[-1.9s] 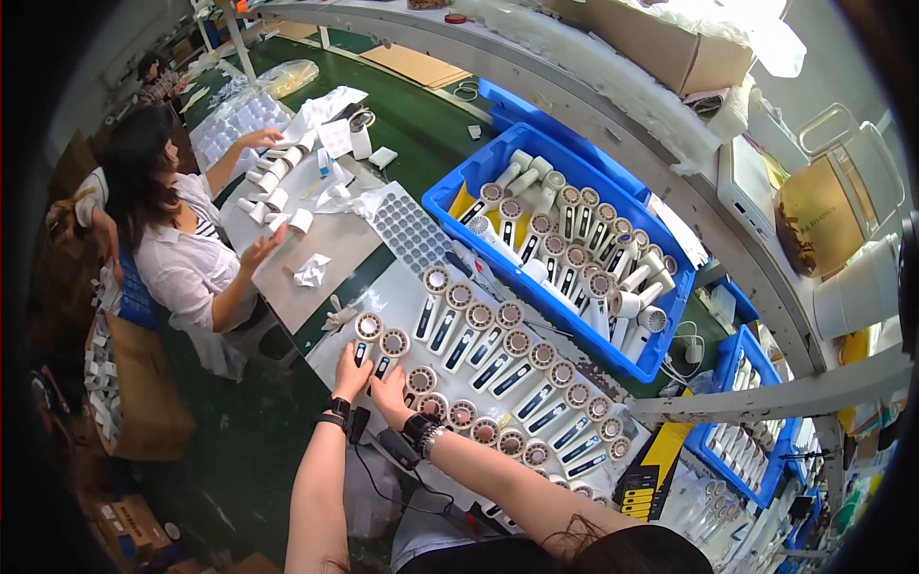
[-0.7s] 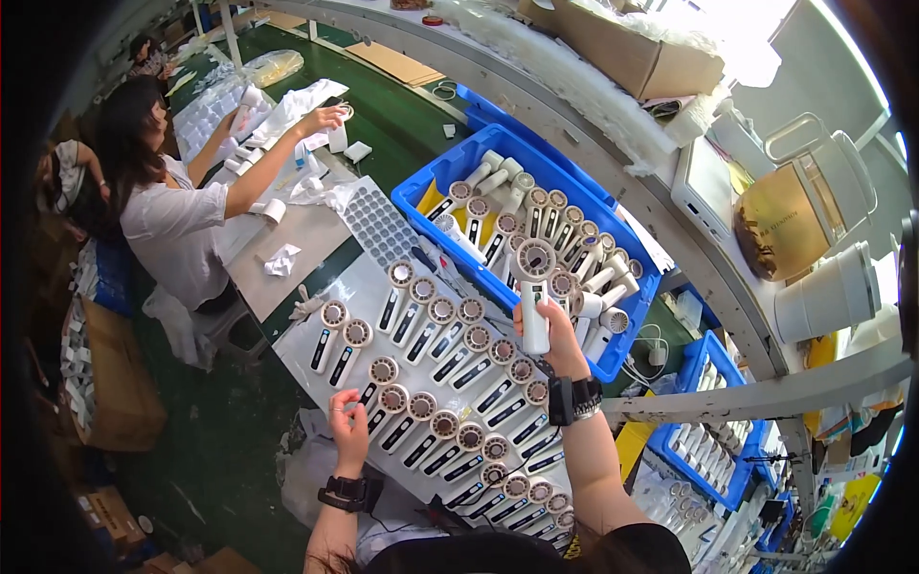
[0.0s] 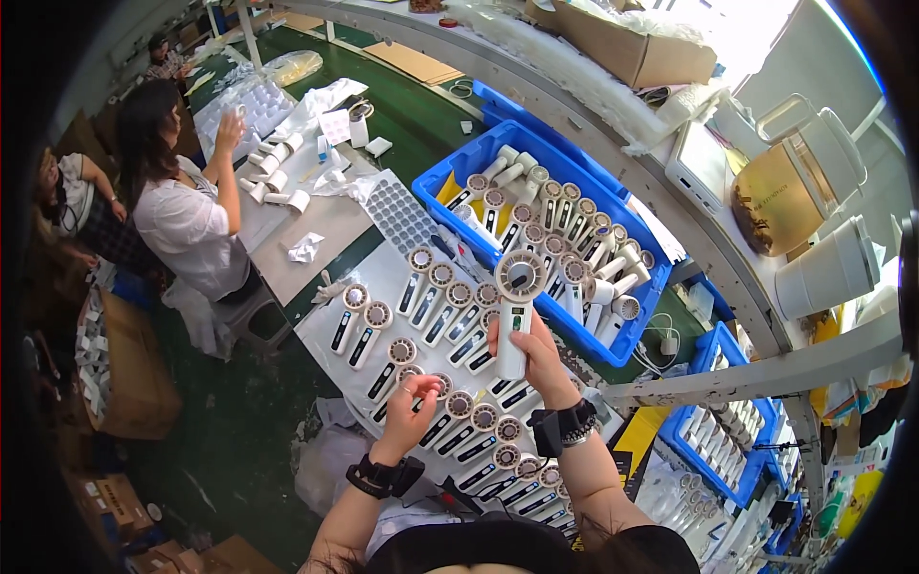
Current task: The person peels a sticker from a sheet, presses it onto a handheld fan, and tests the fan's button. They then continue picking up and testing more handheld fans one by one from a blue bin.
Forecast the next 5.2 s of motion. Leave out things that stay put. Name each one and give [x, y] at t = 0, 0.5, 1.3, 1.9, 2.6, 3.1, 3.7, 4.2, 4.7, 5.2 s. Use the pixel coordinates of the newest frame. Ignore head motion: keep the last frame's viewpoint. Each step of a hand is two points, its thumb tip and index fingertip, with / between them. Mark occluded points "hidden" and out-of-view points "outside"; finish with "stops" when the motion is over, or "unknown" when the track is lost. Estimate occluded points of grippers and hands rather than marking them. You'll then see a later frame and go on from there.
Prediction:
white handheld fan: [515, 310] [558, 257] [573, 286] stops
white handheld fan: [531, 243] [531, 243] [518, 250] [525, 259] hidden hidden [516, 259] stops
white handheld fan: [474, 224] [474, 224] [474, 224] [474, 224] [469, 225] [511, 208] [530, 298] [512, 332] [512, 342] [507, 346]
left hand: [431, 392]/[432, 381] [426, 425]/[427, 417] [425, 415]/[427, 407] [432, 413]/[434, 404] [427, 429]/[427, 420] [432, 428]/[432, 420] [450, 433]/[452, 425] [443, 441]/[445, 432] stops
right hand: [515, 328]/[502, 303] [559, 240]/[549, 258] [521, 247]/[528, 262] [539, 281]/[541, 275] [467, 226]/[479, 229] [509, 219]/[493, 220] [538, 291]/[502, 286] [510, 349]/[482, 324] [512, 359]/[483, 331] [508, 362]/[480, 334]

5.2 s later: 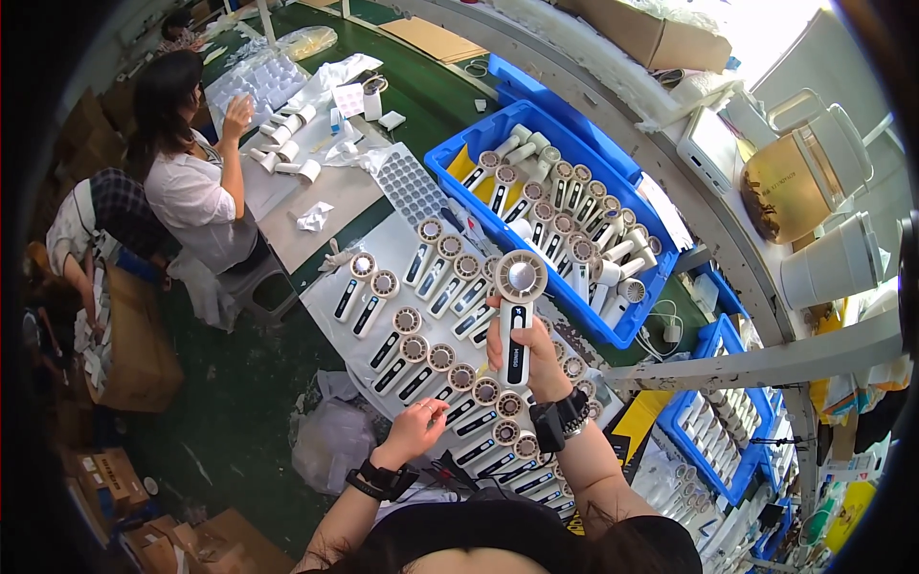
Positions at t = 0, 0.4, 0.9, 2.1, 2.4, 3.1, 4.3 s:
white handheld fan: [517, 311] [517, 319] [509, 324] [394, 214] [390, 220] [401, 224] [401, 224]
white handheld fan: [605, 284] [605, 284] [605, 284] [605, 284] [602, 282] [621, 277] [558, 310]
left hand: [444, 418]/[445, 409] [445, 420]/[445, 411] [455, 418]/[455, 408] [399, 230]/[390, 231] [401, 236]/[394, 236] [404, 264]/[397, 246] [472, 412]/[474, 402]
right hand: [517, 329]/[489, 301] [522, 321]/[492, 310] [513, 327]/[485, 320] [593, 289]/[599, 283] [595, 296]/[612, 291] [617, 290]/[615, 278] [555, 327]/[549, 304]

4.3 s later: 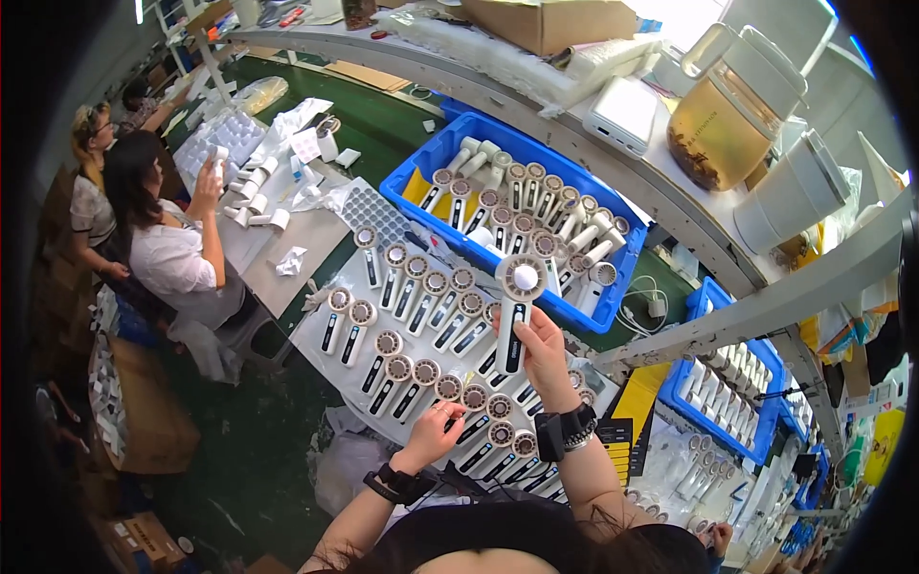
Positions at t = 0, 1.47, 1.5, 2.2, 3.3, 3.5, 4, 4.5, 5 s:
white handheld fan: [515, 309] [561, 324] [561, 326] [467, 362] [429, 354] [415, 351] [306, 317] [323, 318] [327, 294]
left hand: [462, 420]/[463, 410] [464, 431]/[463, 423] [463, 432]/[463, 424] [469, 400]/[470, 382] [430, 388]/[412, 368] [417, 379]/[397, 365] [312, 333]/[315, 338] [315, 331]/[324, 340] [319, 310]/[324, 314]
right hand: [518, 325]/[511, 305] [573, 330]/[552, 311] [570, 331]/[552, 311] [474, 369]/[469, 354] [467, 332]/[455, 312] [464, 328]/[451, 313] [499, 362]/[495, 348] [510, 376]/[506, 366] [545, 357]/[543, 348]

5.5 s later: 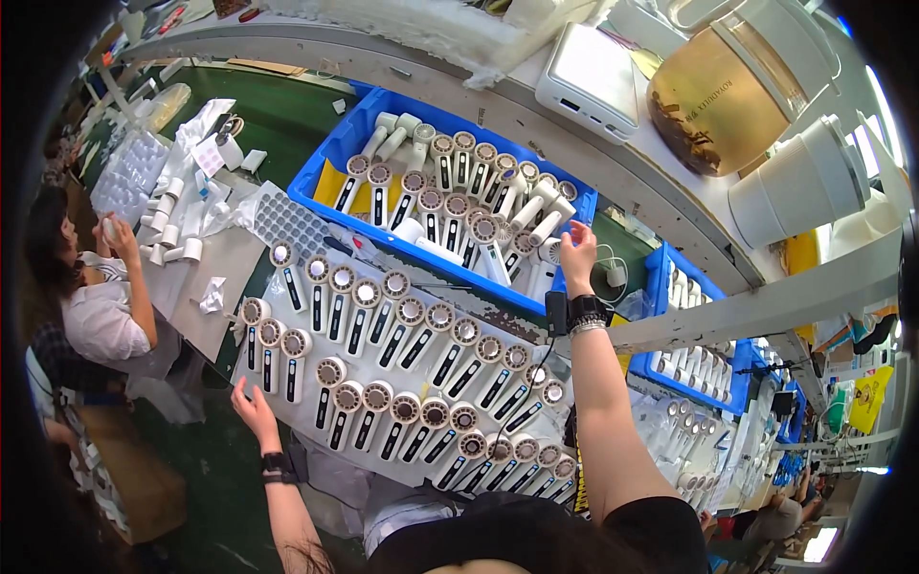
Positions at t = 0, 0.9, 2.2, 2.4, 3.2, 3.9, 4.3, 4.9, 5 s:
white handheld fan: [422, 240] [422, 240] [422, 240] [422, 240] [422, 239] [476, 223] [484, 227] stops
left hand: [254, 387]/[242, 378] [378, 424]/[379, 418] [384, 420]/[388, 415] stops
right hand: [564, 234]/[571, 224] [484, 261]/[495, 242] [505, 268]/[518, 249] [503, 269]/[516, 253] [423, 241]/[433, 246] [482, 223]/[465, 228] [473, 236]/[471, 232] [474, 238]/[477, 236] [474, 239]/[482, 236]

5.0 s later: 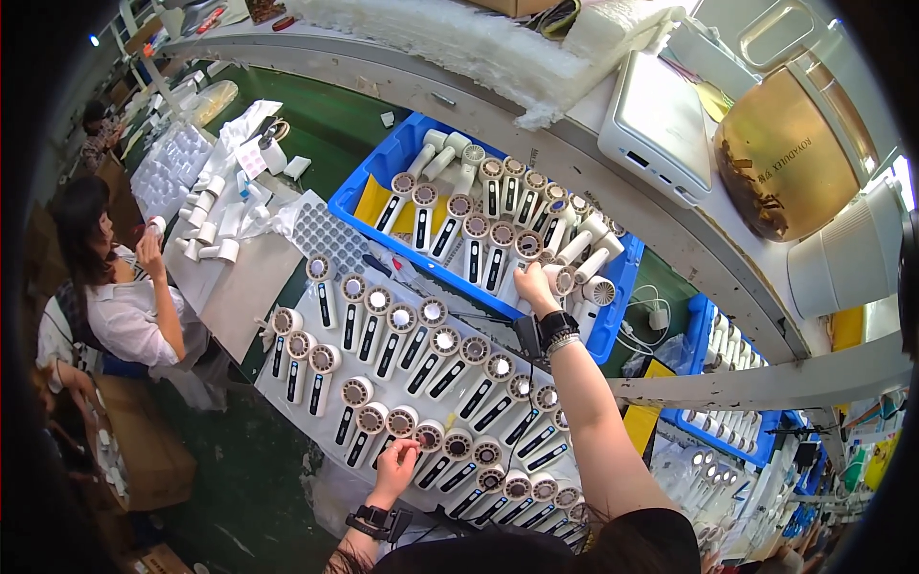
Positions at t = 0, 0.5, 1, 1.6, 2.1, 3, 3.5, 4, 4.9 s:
white handheld fan: [451, 222] [451, 222] [451, 222] [454, 222] [461, 203] [453, 297] [442, 314] [439, 325] [444, 343]
right hand: [517, 271]/[525, 268] [522, 275]/[554, 257] [507, 278]/[532, 251] [431, 239]/[440, 246] [455, 222]/[449, 225] [461, 315]/[438, 305] [450, 330]/[428, 315] [449, 334]/[426, 328] [452, 350]/[433, 343]

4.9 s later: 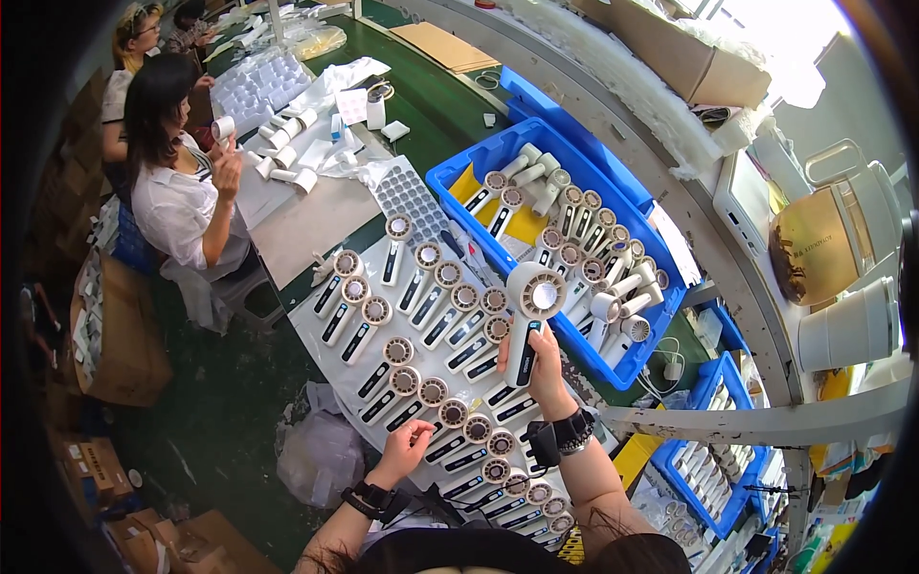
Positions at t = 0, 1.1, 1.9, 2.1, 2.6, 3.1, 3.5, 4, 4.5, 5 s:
white handheld fan: [528, 320] [525, 329] [540, 343] [583, 340] [690, 516] [705, 469] [677, 486] [615, 488] [517, 528] [488, 519]
right hand: [535, 328]/[513, 320] [532, 335]/[510, 330] [557, 343]/[525, 337] [626, 335]/[571, 327] [682, 503]/[693, 431] [733, 476]/[716, 426] [684, 473]/[658, 445] [635, 483]/[606, 469] [530, 526]/[517, 510] [524, 527]/[520, 519]

